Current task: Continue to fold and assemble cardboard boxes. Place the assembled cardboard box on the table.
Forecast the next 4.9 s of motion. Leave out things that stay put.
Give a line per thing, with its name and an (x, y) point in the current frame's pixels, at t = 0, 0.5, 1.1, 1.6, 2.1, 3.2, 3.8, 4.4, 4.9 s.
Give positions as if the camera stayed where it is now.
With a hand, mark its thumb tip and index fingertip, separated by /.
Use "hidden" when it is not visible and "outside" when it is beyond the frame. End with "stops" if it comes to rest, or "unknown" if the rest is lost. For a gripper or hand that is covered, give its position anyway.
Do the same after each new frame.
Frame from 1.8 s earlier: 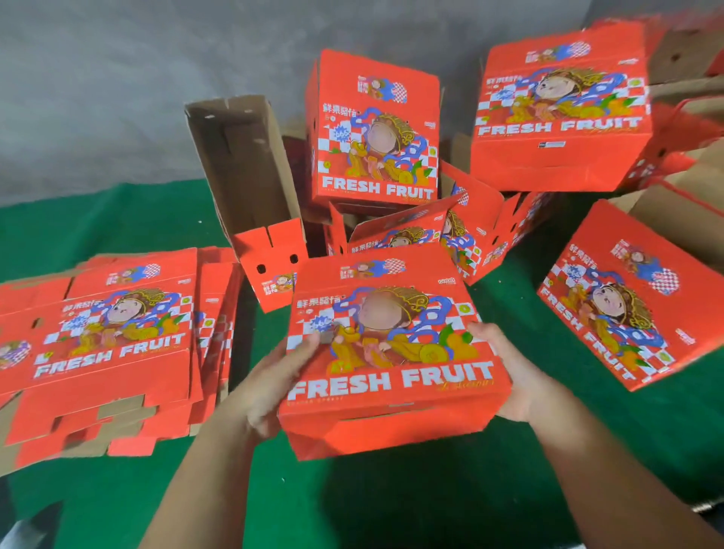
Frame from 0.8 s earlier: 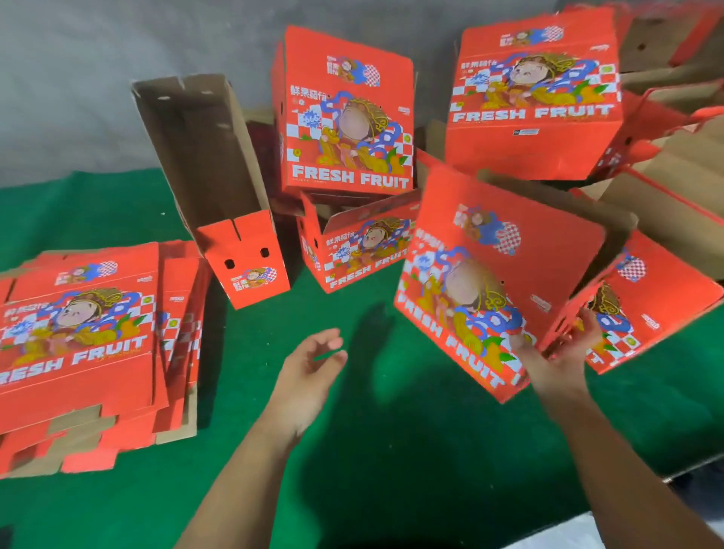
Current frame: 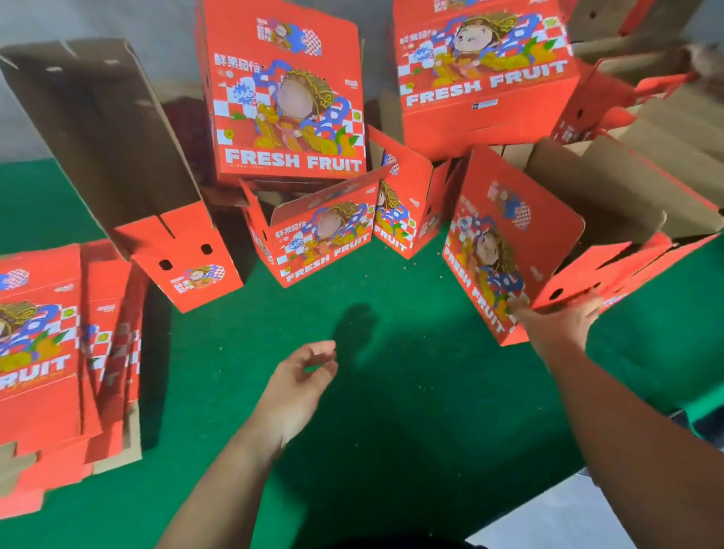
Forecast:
red Fresh Fruit cardboard box: (40, 357) (40, 357) (40, 357) (40, 357) (16, 361) (228, 294) (326, 314) (310, 308) (299, 300)
left hand: (332, 367)/(336, 350) (351, 361)/(353, 347) (312, 355)/(315, 345) (65, 431)/(70, 416) (55, 481)/(20, 442) (65, 505)/(73, 515) (209, 430)/(228, 440) (257, 394)/(213, 384) (196, 335)/(184, 325)
right hand: (509, 305)/(590, 301) (493, 286)/(515, 297) (323, 351)/(347, 322) (77, 420)/(93, 398) (32, 424)/(50, 422) (320, 363)/(306, 356) (403, 345)/(401, 336) (347, 351)/(362, 308) (333, 291)/(350, 257)

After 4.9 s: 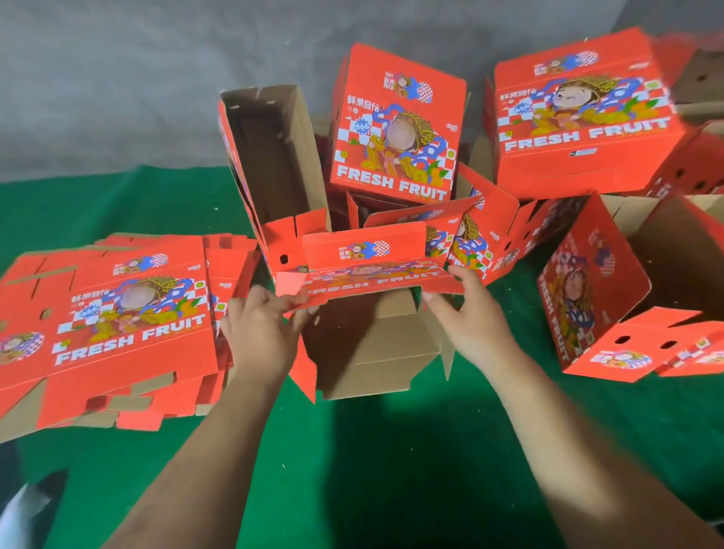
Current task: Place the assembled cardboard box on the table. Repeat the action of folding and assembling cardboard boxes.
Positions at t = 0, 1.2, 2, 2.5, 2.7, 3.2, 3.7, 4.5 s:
red Fresh Fruit cardboard box: (368, 311) (360, 331) (380, 326) (368, 350) (357, 341) (372, 357) (376, 364) (377, 375)
left hand: (307, 310)/(299, 301) (309, 326)/(315, 294) (301, 278)/(301, 260) (296, 310)/(315, 312) (271, 310)/(291, 327) (311, 323)/(273, 295) (294, 366)/(299, 330) (332, 311)/(319, 298)
right hand: (426, 291)/(441, 267) (405, 335)/(429, 303) (426, 330)/(439, 277) (427, 361)/(398, 275) (414, 317)/(427, 248) (464, 292)/(496, 249) (380, 353)/(406, 292) (431, 335)/(425, 336)

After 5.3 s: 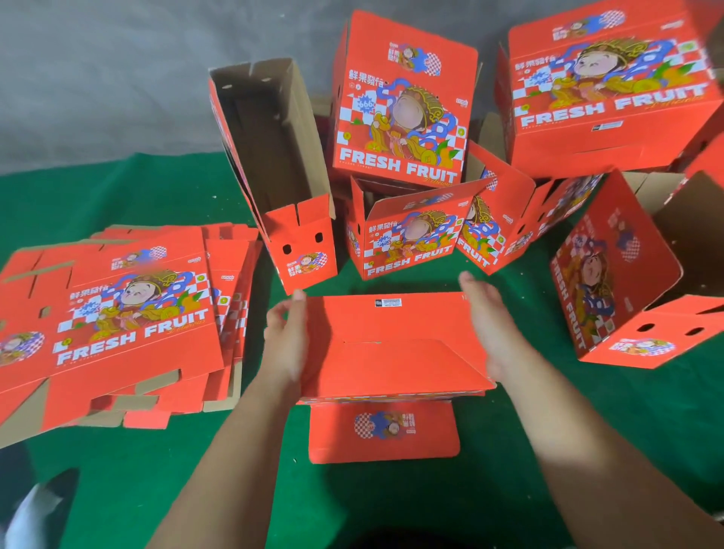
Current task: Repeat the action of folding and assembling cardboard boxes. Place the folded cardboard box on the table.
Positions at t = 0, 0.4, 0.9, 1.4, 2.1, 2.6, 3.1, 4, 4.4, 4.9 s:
red Fresh Fruit cardboard box: (394, 357) (404, 380) (398, 328) (403, 310) (491, 322) (485, 338) (633, 291) (700, 295) (591, 371) (591, 371)
left hand: (300, 291)/(301, 301) (314, 319)/(339, 331) (324, 360)/(320, 312) (338, 346)/(338, 311) (302, 302)/(312, 305) (306, 294)/(341, 318) (356, 326)/(359, 327) (398, 350)/(403, 343) (351, 338)/(356, 332) (205, 358)/(183, 347)
right hand: (459, 274)/(464, 285) (456, 310)/(447, 329) (458, 315)/(435, 330) (445, 362)/(452, 327) (450, 384)/(493, 288) (477, 402)/(470, 350) (609, 336)/(617, 349) (611, 349)/(616, 354) (360, 325)/(368, 314) (218, 342)/(217, 342)

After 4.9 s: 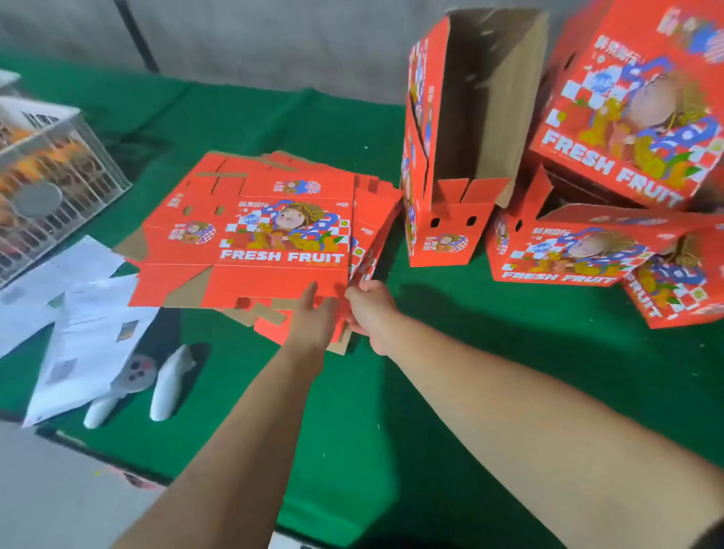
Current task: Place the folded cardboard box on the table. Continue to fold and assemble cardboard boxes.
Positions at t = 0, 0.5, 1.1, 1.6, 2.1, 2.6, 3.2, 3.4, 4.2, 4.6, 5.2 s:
red Fresh Fruit cardboard box: (255, 238) (255, 244) (260, 242) (328, 276) (349, 243) (356, 275) (420, 284) (462, 288) (475, 287) (473, 287) (504, 298)
left hand: (334, 302)/(315, 284) (325, 310)/(317, 292) (283, 325)/(280, 317) (213, 365)/(213, 361) (301, 369)/(290, 338) (326, 365)/(286, 310) (477, 368)/(464, 299) (552, 371)/(537, 320) (435, 258)/(433, 245) (415, 295)/(423, 279) (449, 262)/(446, 259)
right hand: (347, 291)/(345, 291) (326, 278)/(334, 284) (321, 290)/(323, 281) (425, 330)/(413, 296) (416, 294)/(425, 285) (467, 303)/(463, 290) (525, 301)/(514, 302) (535, 320)/(524, 317) (652, 249)/(656, 215) (596, 327)/(600, 287) (656, 287)/(691, 296)

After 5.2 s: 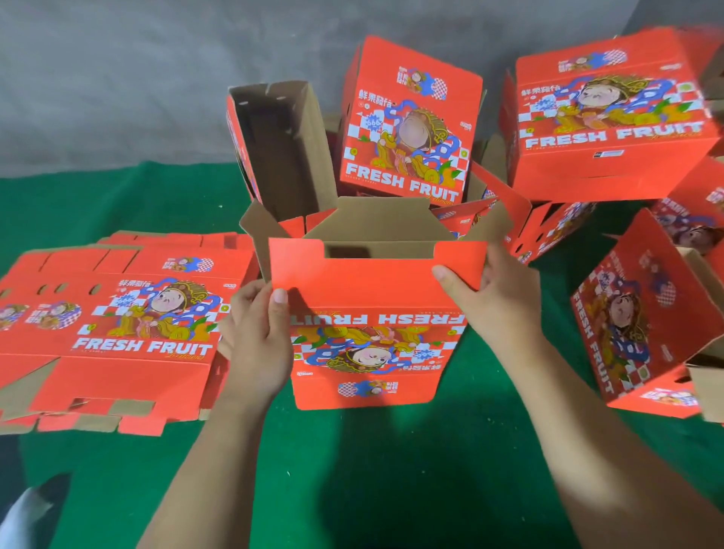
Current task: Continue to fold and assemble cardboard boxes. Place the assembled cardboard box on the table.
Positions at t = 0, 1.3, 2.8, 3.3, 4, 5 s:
red Fresh Fruit cardboard box: (373, 306) (393, 303) (414, 307) (416, 314) (407, 330) (424, 311)
left hand: (280, 294)/(289, 291) (318, 319)/(326, 281) (372, 290)/(358, 245) (358, 300)/(347, 269) (304, 270)/(315, 298) (346, 350)/(338, 299)
right hand: (436, 266)/(466, 265) (376, 298)/(396, 238) (474, 315)/(476, 302) (467, 247)/(474, 258) (486, 252)/(490, 267) (505, 353)/(465, 345)

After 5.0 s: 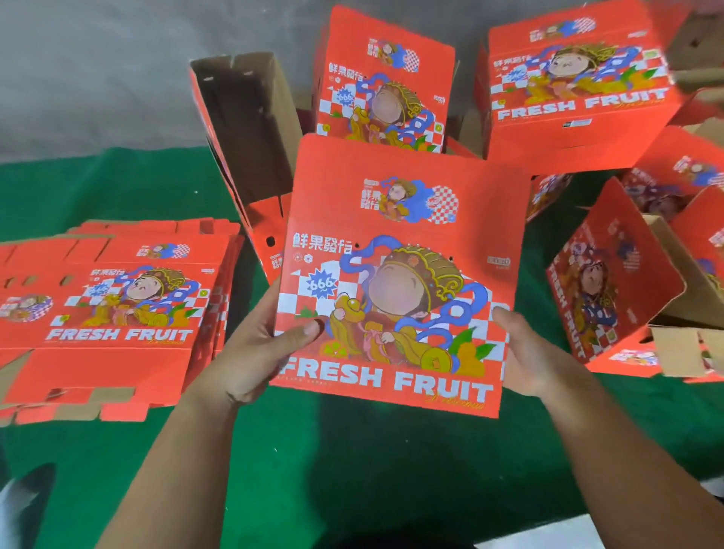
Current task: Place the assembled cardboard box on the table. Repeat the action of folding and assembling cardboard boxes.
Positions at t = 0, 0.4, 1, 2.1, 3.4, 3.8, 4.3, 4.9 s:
red Fresh Fruit cardboard box: (398, 283) (376, 285) (375, 297) (396, 313) (381, 297) (361, 307) (379, 338) (380, 315)
left hand: (321, 324)/(313, 275) (311, 314)/(305, 289) (321, 363)/(313, 349) (320, 377)/(323, 366) (325, 362)/(312, 336) (310, 304)/(296, 325) (259, 291)/(285, 337) (322, 312)/(303, 300)
right hand: (475, 317)/(441, 315) (441, 290)/(432, 275) (427, 357)/(424, 344) (395, 333)/(361, 332) (367, 324)/(364, 330) (386, 209)/(378, 199) (436, 316)/(448, 271) (412, 297)/(440, 246)

